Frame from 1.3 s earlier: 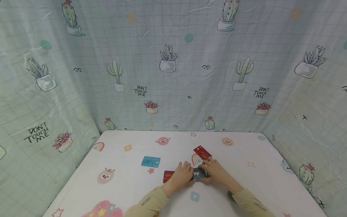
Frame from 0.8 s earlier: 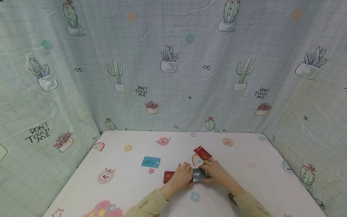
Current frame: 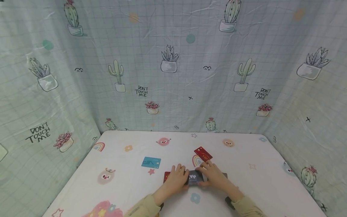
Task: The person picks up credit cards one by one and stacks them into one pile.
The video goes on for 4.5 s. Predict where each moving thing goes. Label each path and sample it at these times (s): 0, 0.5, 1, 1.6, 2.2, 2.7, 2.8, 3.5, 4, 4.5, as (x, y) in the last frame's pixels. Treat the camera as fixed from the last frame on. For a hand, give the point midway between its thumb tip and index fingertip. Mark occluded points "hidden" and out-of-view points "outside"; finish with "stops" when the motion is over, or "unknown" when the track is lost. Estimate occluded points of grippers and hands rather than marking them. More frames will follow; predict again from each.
black VIP card: (194, 177) (190, 177) (184, 178) (180, 178) (177, 178) (173, 177) stops
left hand: (187, 180) (183, 179) (177, 181) (173, 180) (168, 179) stops
right hand: (195, 178) (192, 178) (189, 179) (185, 180) (182, 179) (179, 179) stops

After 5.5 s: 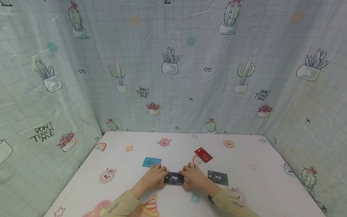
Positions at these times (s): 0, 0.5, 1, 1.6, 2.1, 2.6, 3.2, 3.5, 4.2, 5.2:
left hand: (166, 179) (166, 179) (166, 179) (164, 179) (162, 179) (158, 179) (152, 178) (150, 175) (145, 167) (146, 162)
right hand: (179, 181) (179, 180) (180, 181) (180, 181) (180, 178) (178, 176) (175, 174) (171, 172) (162, 167) (158, 163)

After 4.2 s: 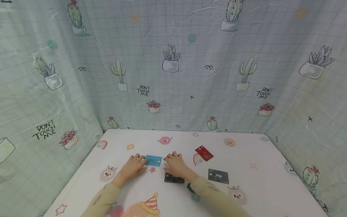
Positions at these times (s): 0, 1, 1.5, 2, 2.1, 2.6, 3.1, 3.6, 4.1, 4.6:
right hand: (162, 165) (158, 161) stops

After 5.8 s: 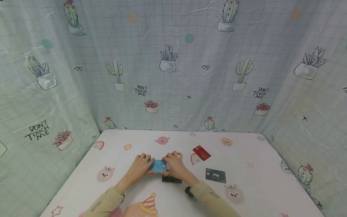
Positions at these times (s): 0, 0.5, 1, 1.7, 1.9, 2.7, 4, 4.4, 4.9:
blue card: (158, 166) (162, 168) (167, 172) (171, 175) stops
left hand: (153, 167) (158, 170) (162, 173) (165, 176) stops
right hand: (160, 167) (164, 170) (169, 173) (175, 176) (176, 176) stops

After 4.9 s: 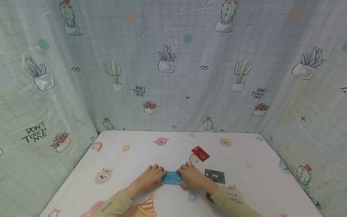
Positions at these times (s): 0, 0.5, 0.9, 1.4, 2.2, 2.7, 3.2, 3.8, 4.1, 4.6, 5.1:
left hand: (164, 179) (165, 179) (165, 178) (166, 177) (171, 171) (180, 166) (188, 160) (191, 155) (193, 153) (193, 151) (197, 154)
right hand: (177, 179) (176, 179) (176, 179) (179, 180) (189, 176) (198, 170) (206, 164) (208, 159) (208, 157) (205, 156) (203, 157)

